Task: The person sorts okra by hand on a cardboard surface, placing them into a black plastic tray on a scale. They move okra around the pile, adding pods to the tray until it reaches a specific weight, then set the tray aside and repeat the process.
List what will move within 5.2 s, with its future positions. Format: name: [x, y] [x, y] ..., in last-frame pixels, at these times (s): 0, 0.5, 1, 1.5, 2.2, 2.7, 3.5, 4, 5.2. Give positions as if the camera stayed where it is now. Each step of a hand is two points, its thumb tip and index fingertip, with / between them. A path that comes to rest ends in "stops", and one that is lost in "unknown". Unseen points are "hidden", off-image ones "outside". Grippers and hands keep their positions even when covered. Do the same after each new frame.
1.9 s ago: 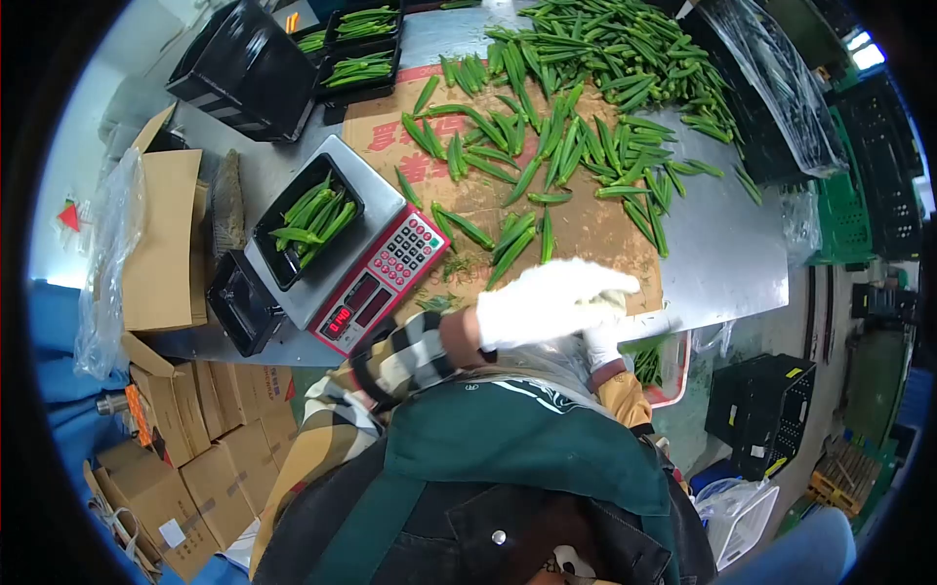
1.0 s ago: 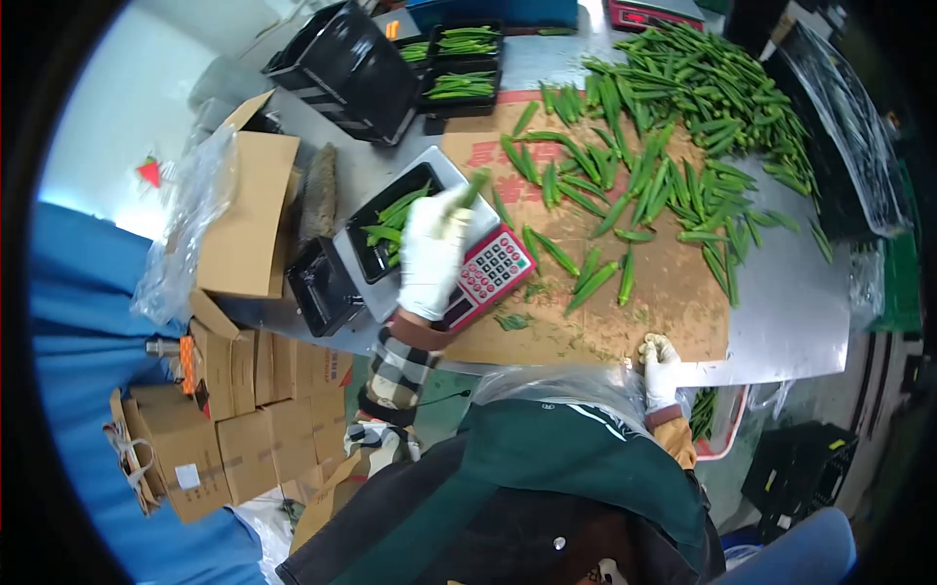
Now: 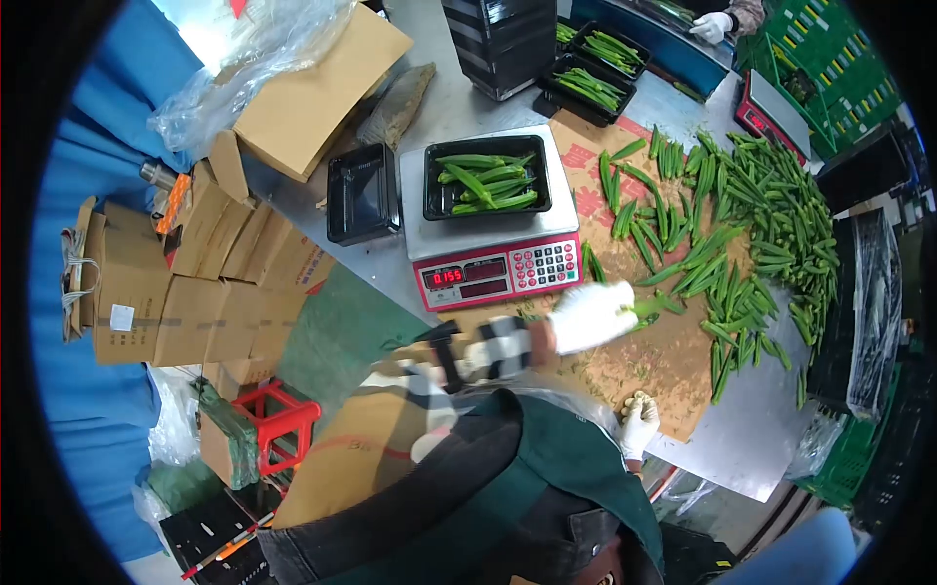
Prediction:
black plastic tray: [486, 177] [486, 177] [486, 177] [486, 177] [486, 177] [488, 177] [594, 72] [688, 15] [688, 15]
black plastic tray: [362, 193] [362, 193] [362, 193] [362, 193] [362, 193] [362, 193] [362, 193] [357, 192] [457, 192]
green okra pod: [641, 310] [471, 184] hidden hidden hidden hidden hidden hidden hidden
green okra pod: [621, 328] [621, 328] [621, 328] [642, 333] [481, 193] [475, 188] hidden hidden hidden
left hand: [632, 321]/[622, 309] [466, 159]/[466, 142] [609, 310]/[612, 305] [638, 344]/[627, 348] [474, 181]/[478, 160] [449, 203]/[437, 213] [544, 66]/[530, 64] [395, 198]/[385, 194] [655, 254]/[662, 213]
right hand: [638, 396]/[635, 394] [638, 395]/[635, 393] [636, 399]/[635, 395] [637, 397]/[636, 395] [637, 397]/[635, 395] [637, 396]/[634, 396] [635, 398]/[633, 398] [632, 396]/[629, 398] [723, 381]/[734, 377]

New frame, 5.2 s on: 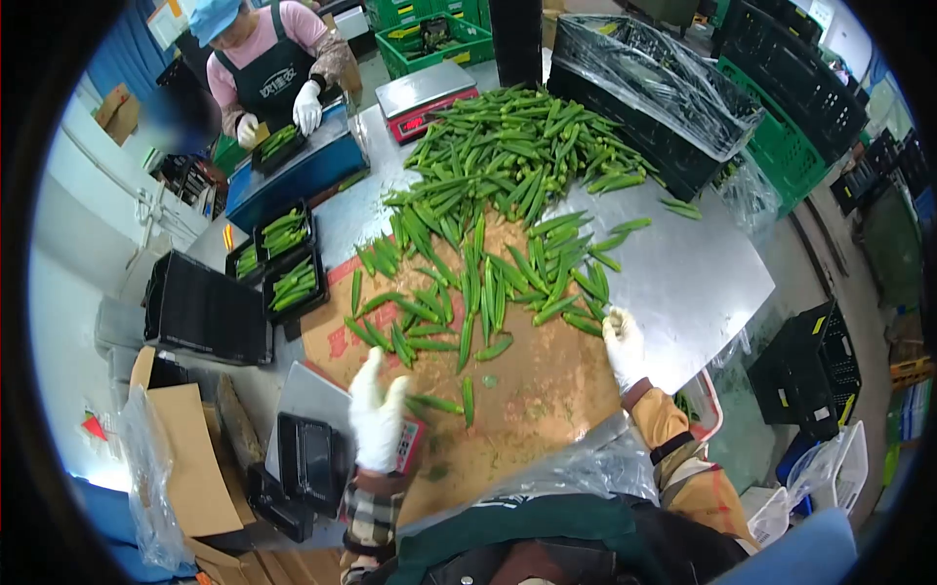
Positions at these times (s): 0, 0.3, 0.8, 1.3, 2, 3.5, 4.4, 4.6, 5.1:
bunch of okra pods: [527, 285] [539, 271] [515, 313] [511, 375] [500, 390] [500, 390] hidden hidden hidden
green okra pod: hidden hidden hidden hidden [573, 375] [578, 381] [490, 412] [645, 432] hidden
handful of okra pods: hidden hidden hidden hidden hidden [411, 413] [402, 428] [414, 411] [490, 403]
left hand: [403, 383]/[375, 353] [502, 286]/[477, 252] [496, 335]/[501, 290] [495, 451]/[497, 420] [431, 436]/[438, 434] [438, 415]/[443, 417] [425, 427]/[434, 429] [438, 409]/[445, 410] [493, 413]/[477, 406]
right hand: [602, 328]/[608, 310] [577, 243]/[598, 213] [518, 336]/[522, 296] [555, 416]/[553, 382] [585, 370]/[585, 357] [579, 396]/[584, 381] [487, 428]/[505, 408] [634, 451]/[641, 441] [576, 413]/[570, 391]

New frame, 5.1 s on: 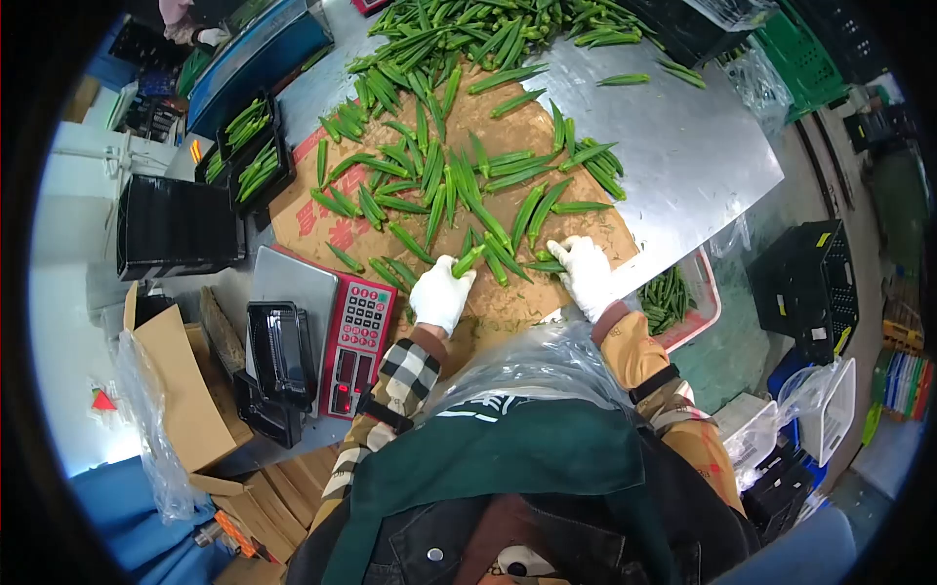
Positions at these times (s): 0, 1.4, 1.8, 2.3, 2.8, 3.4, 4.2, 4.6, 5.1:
handful of okra pods: [467, 262] [517, 181] [462, 258] [482, 247] [470, 285] [370, 289] [285, 342] stops
handful of okra pods: [546, 263] [547, 230] [502, 269] [549, 266] hidden hidden hidden hidden hidden
left hand: [471, 273]/[454, 267] [507, 183]/[503, 170] [474, 267]/[456, 254] [498, 264]/[492, 242] [437, 287]/[472, 260] [303, 332]/[340, 273] [421, 247]/[409, 230] [425, 231]/[416, 219] [250, 373]/[239, 367]
right hand: [566, 274]/[557, 248] [555, 241]/[558, 221] [521, 281]/[522, 257] [534, 277]/[532, 253] [500, 295]/[493, 254] [503, 295]/[491, 276] [513, 307]/[508, 291] [528, 307]/[522, 296] [515, 312]/[509, 299]

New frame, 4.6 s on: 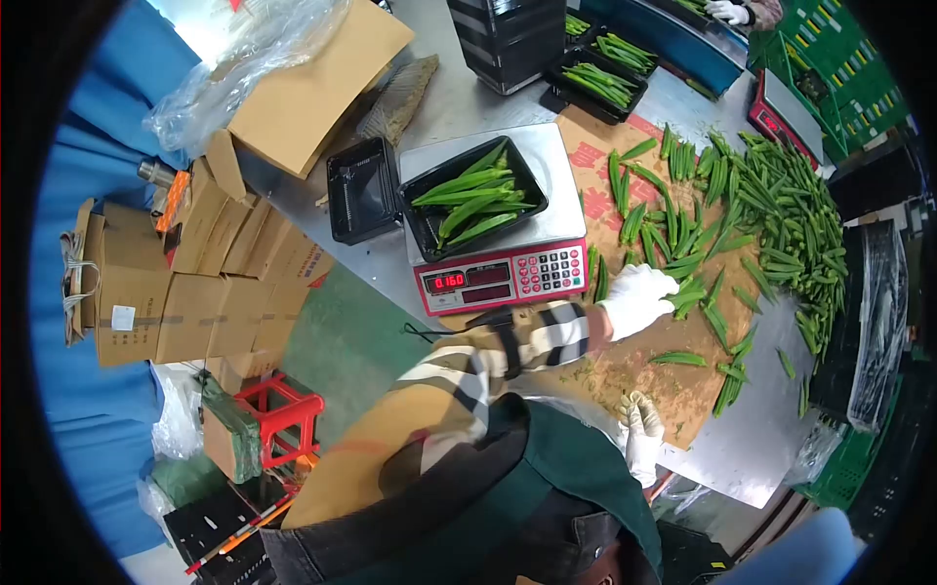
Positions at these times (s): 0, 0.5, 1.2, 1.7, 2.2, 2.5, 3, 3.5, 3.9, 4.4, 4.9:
black plastic tray: [473, 197] [473, 197] [473, 197] [473, 197] [473, 197] [473, 197] [473, 197] [473, 197] [473, 197] [473, 197] [542, 171]
handful of okra pods: [473, 197] [473, 197] [473, 197] [473, 197] [473, 197] [473, 197] [473, 197] [473, 197] [473, 197] [473, 197] [542, 170]
green okra pod: hidden hidden hidden [478, 229] [495, 222] [644, 379] hidden hidden hidden hidden hidden
green okra pod: hidden hidden hidden hidden hidden hidden [718, 288] [696, 309] [642, 305] [473, 220] hidden
left hand: [669, 306]/[670, 291] [453, 182]/[449, 163] [380, 188]/[362, 175] [413, 202]/[398, 186] [483, 217]/[469, 207] [620, 377]/[627, 359] [529, 198]/[524, 176] [539, 234]/[541, 214] [650, 339]/[653, 320] [426, 204]/[404, 184] [494, 181]/[497, 184]
right hand: [632, 408]/[634, 397] [622, 400]/[625, 388] [616, 405]/[619, 392] [611, 402]/[614, 389] [611, 400]/[616, 387] [631, 384]/[645, 353] [680, 436]/[695, 429] [689, 318]/[683, 313] [621, 347]/[614, 328] [622, 364]/[619, 350] [611, 373]/[610, 361]

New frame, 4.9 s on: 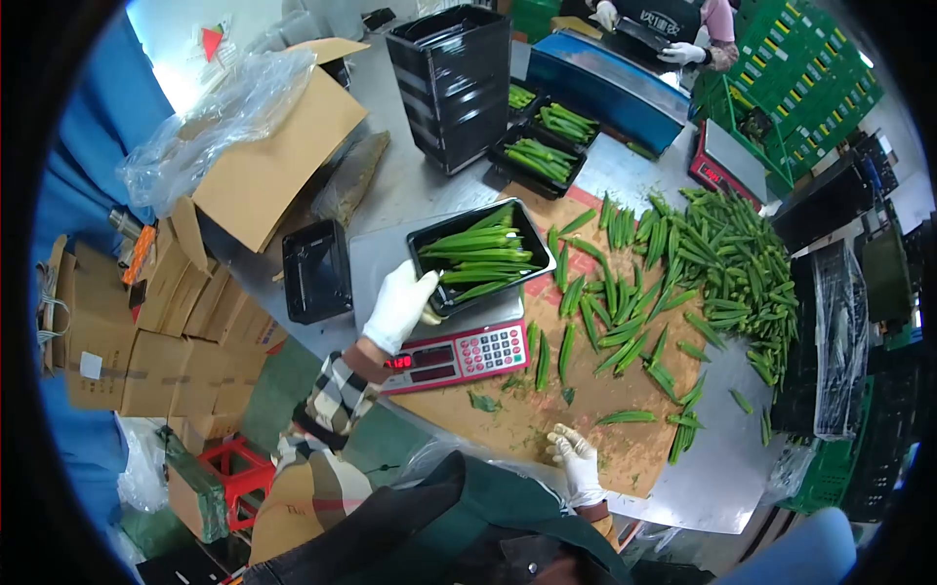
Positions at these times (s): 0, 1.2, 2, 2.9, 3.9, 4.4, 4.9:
black plastic tray: [480, 257] [542, 155] stops
black plastic tray: [316, 271] [313, 269] [365, 262] hidden [474, 250] stops
handful of okra pods: [480, 256] [557, 147] [557, 147] hidden hidden hidden hidden
bunch of okra pods: hidden hidden [677, 283] [677, 283] [683, 299] [653, 341] [633, 345]
left hand: [433, 273]/[437, 274] [350, 271]/[337, 254] [373, 291]/[373, 276] [662, 244]/[662, 227] [695, 312]/[699, 291] [634, 402]/[661, 354] [557, 469]/[601, 443]
right hand: [558, 439]/[557, 427] [546, 437]/[548, 427] [568, 454]/[572, 443] [670, 369]/[687, 350] [702, 308]/[703, 302] [655, 399]/[682, 372] [586, 471]/[614, 448]

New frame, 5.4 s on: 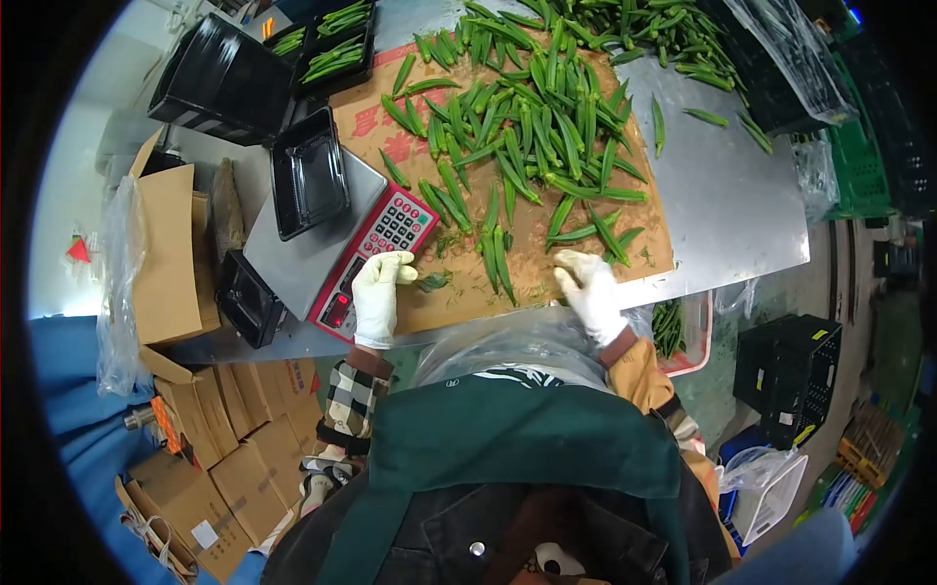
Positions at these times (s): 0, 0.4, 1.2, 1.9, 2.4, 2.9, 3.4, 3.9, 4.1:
green okra pod: [606, 234] [606, 234] [606, 234] [634, 246] hidden hidden hidden hidden hidden
green okra pod: hidden hidden hidden hidden hidden hidden [570, 150] [613, 238] [692, 239]
left hand: [394, 257]/[406, 256] [471, 254]/[475, 257] [519, 256]/[517, 254] [507, 267]/[507, 257] [503, 258]/[493, 229] [525, 191]/[516, 159] [553, 242]/[566, 203] [527, 264]/[537, 250] [508, 239]/[517, 231]
right hand: [558, 274]/[559, 260] [515, 268]/[514, 255] [685, 300]/[694, 282] [644, 253]/[630, 240] [697, 316]/[713, 302] [593, 264]/[605, 234] [566, 169]/[581, 145] [617, 255]/[616, 232] [672, 250]/[673, 239]

